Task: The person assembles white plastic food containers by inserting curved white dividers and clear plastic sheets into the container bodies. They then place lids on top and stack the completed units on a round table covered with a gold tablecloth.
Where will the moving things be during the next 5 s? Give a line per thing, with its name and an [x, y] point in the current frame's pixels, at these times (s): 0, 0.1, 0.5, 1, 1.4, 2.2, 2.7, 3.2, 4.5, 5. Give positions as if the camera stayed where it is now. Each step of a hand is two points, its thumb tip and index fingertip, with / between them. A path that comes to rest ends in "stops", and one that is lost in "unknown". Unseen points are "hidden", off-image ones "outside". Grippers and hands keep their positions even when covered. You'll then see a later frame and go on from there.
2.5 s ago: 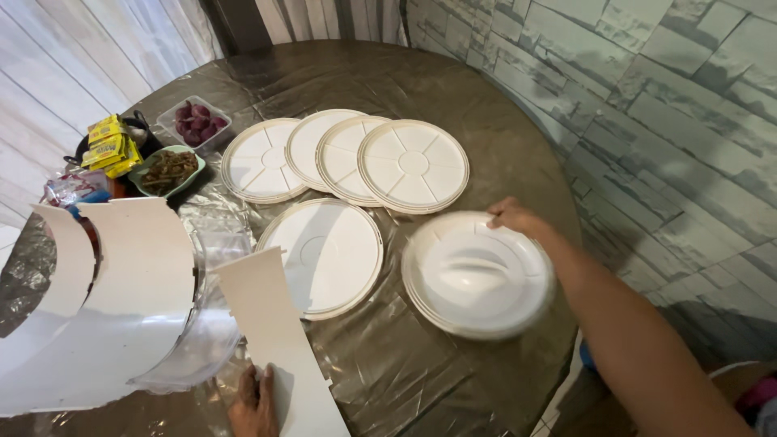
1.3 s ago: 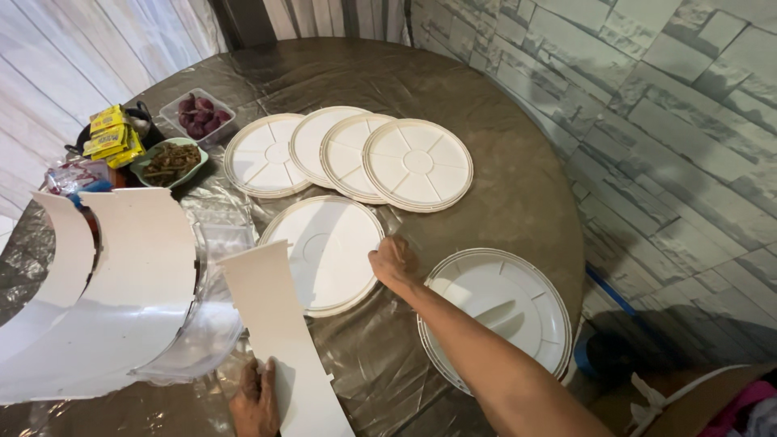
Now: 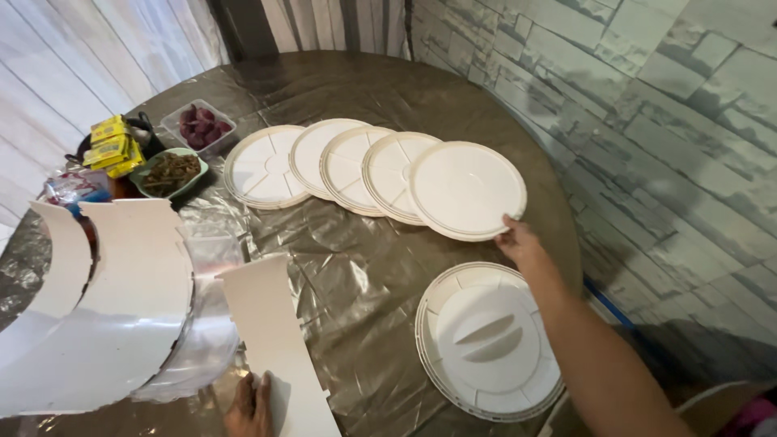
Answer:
round white lid with handle: [490, 340] [490, 340] [490, 340] [494, 335] [491, 310] [490, 187] [500, 189] [505, 193] stops
plain round white tray: [467, 191] [466, 191] [461, 185] [436, 193] stops
curved white divider: [276, 350] [275, 350] [274, 354] [280, 354] [278, 357] [275, 359] [276, 361] [285, 358] [314, 303] [302, 284]
curved clear plastic sheet: [210, 318] [210, 318] [210, 318] [210, 318] [210, 318] [210, 318] [210, 318] [210, 318] [208, 300] [235, 311]
left hand: [267, 383]/[255, 375] [266, 386]/[256, 374] [263, 378]/[252, 374] [265, 377]/[254, 370] [263, 376]/[254, 371] [262, 381]/[251, 375] [262, 380]/[254, 374] [263, 368]/[259, 362] [179, 348]/[187, 355] [239, 370]/[224, 366]
right hand: [500, 209]/[499, 213] [502, 207]/[501, 212] [504, 210]/[516, 221] [521, 284]/[522, 275] [530, 268]/[531, 263] [520, 213]/[522, 218] [528, 215]/[526, 221] [406, 337]/[406, 337] [342, 358]/[341, 347] [338, 340]/[333, 333]

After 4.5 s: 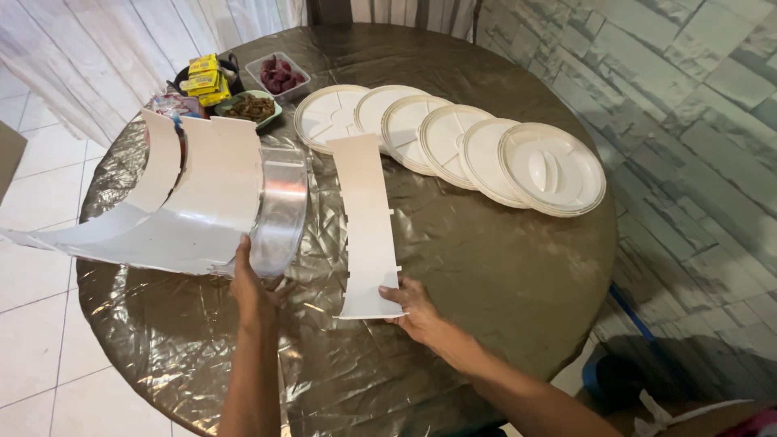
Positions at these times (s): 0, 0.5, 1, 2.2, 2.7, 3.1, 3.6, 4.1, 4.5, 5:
curved white divider: [369, 231] [368, 205] [306, 206] [287, 222] [279, 233] [261, 229] stops
curved white divider: hidden hidden hidden hidden hidden [225, 213] [243, 214] [256, 216] [237, 214] [237, 214]
curved white divider: hidden hidden hidden hidden hidden hidden hidden hidden [177, 209] [193, 209]
curved white divider: [209, 200] [209, 200] [209, 200] [209, 200] [209, 200] [209, 200] [199, 200] [191, 202] [176, 200] [168, 206]
curved clear plastic sheet: [282, 212] [301, 228] [393, 243] [390, 258] stops
left hand: [252, 248]/[252, 262] [293, 281]/[278, 278] [384, 307]/[357, 297] [313, 360]/[314, 341] [198, 355]/[211, 345] [38, 261]/[64, 262] [84, 238]/[36, 261] [144, 239]/[166, 244] [167, 268]/[168, 259] [81, 235]/[99, 248]
right hand: [382, 288]/[381, 282] [386, 264]/[380, 261] [319, 269]/[308, 267] [292, 270]/[288, 271] [278, 276]/[287, 262] [215, 308]/[221, 262] [244, 283]/[243, 284] [241, 295]/[250, 296] [174, 302]/[184, 264] [192, 288]/[208, 293]

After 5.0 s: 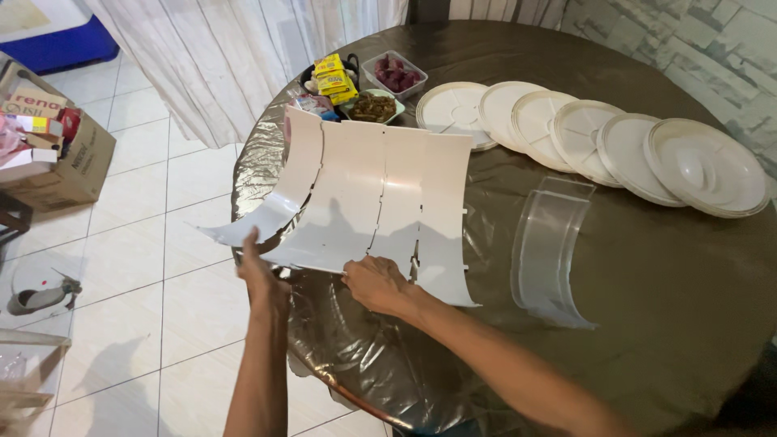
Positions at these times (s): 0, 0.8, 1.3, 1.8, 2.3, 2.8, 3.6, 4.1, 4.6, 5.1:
curved clear plastic sheet: [548, 251] [548, 251] [548, 251] [548, 251] [548, 251] [548, 251] [550, 250] [560, 264] [643, 274] [505, 243]
curved clear plastic sheet: hidden hidden hidden hidden hidden hidden hidden hidden [645, 278] [637, 261]
left hand: [254, 228]/[254, 242] [257, 248]/[218, 236] [255, 247]/[220, 232] [254, 237]/[219, 238] [303, 295]/[297, 296] [380, 311]/[378, 303] [478, 308]/[478, 305] [525, 316]/[521, 308] [588, 318]/[579, 310] [495, 337]/[488, 316]
right hand: [348, 281]/[360, 286] [337, 275]/[342, 277] [344, 279]/[344, 275] [325, 288]/[339, 284] [425, 331]/[427, 264] [446, 313]/[435, 309] [558, 253]/[567, 251] [571, 258]/[575, 258] [666, 262]/[661, 254] [526, 229]/[521, 222]

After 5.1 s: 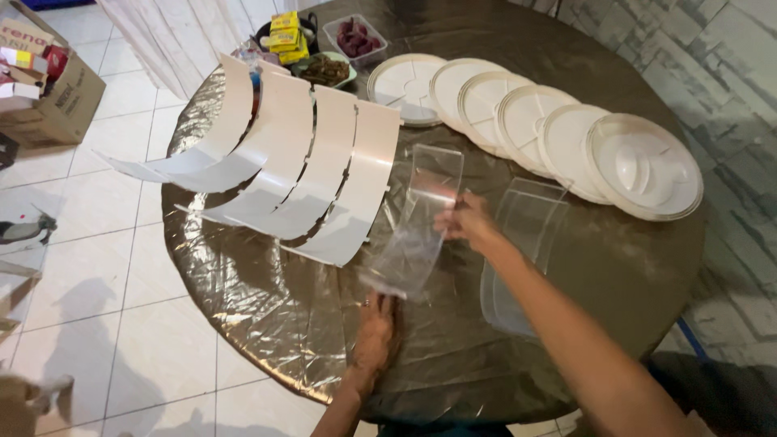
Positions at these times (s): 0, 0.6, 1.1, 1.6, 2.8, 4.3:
curved clear plastic sheet: [420, 222] [398, 220] [403, 213] stops
curved clear plastic sheet: [522, 249] [522, 249] [522, 249] [519, 258] [454, 231] [461, 221]
left hand: [396, 311]/[394, 291] [410, 328]/[403, 300] [417, 332]/[416, 301] [487, 290]/[485, 284] [459, 323]/[469, 299] [442, 293]/[453, 287]
right hand: [448, 212]/[446, 205] [428, 210]/[426, 208] [438, 222]/[447, 222] [517, 272]/[547, 263] [473, 232]/[475, 234] [506, 279]/[557, 260]

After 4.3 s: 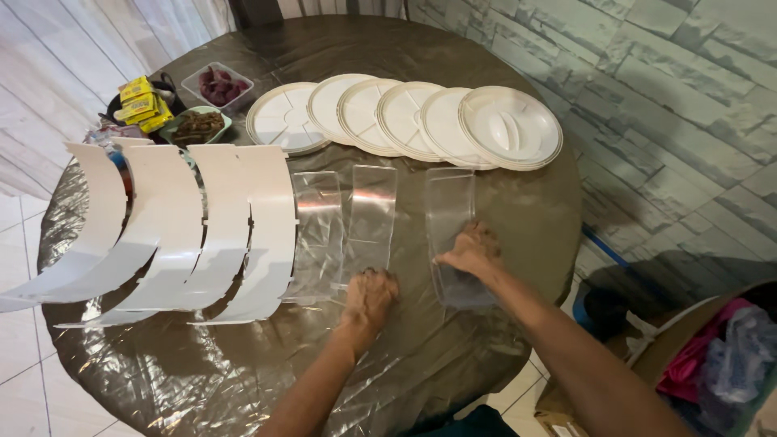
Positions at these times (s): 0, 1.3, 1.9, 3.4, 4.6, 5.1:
curved clear plastic sheet: [453, 237] [413, 226] [413, 219] stops
left hand: [380, 297]/[388, 287] [385, 294]/[390, 269] [403, 300]/[416, 282] [397, 291]/[410, 275] [370, 321]/[364, 322] [371, 321]/[364, 321]
right hand: [434, 262]/[472, 229] [435, 232]/[437, 230] [473, 248]/[488, 250] [477, 258]/[486, 231] [506, 233]/[508, 231] [506, 238]/[507, 236]

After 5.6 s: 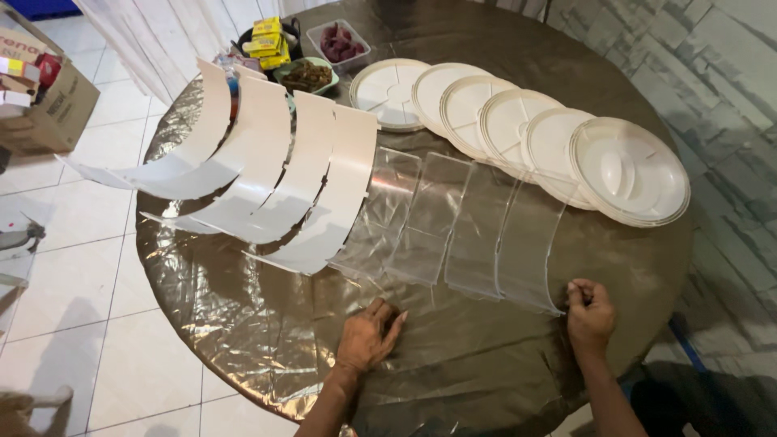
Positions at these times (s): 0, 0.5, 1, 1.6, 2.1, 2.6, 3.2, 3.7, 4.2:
left hand: [403, 317]/[395, 316] [404, 320]/[395, 320] [402, 317]/[394, 316] [398, 312]/[379, 287] [405, 309]/[370, 273] [399, 309]/[369, 277] [383, 312]/[367, 283] [351, 272]/[365, 271] [366, 252]/[381, 253]
right hand: [573, 285]/[576, 284] [574, 285]/[577, 283] [572, 286]/[574, 285] [567, 286]/[574, 278] [565, 287]/[571, 281] [564, 271]/[572, 266] [416, 260]/[435, 217] [409, 257]/[429, 224] [421, 282]/[415, 262]

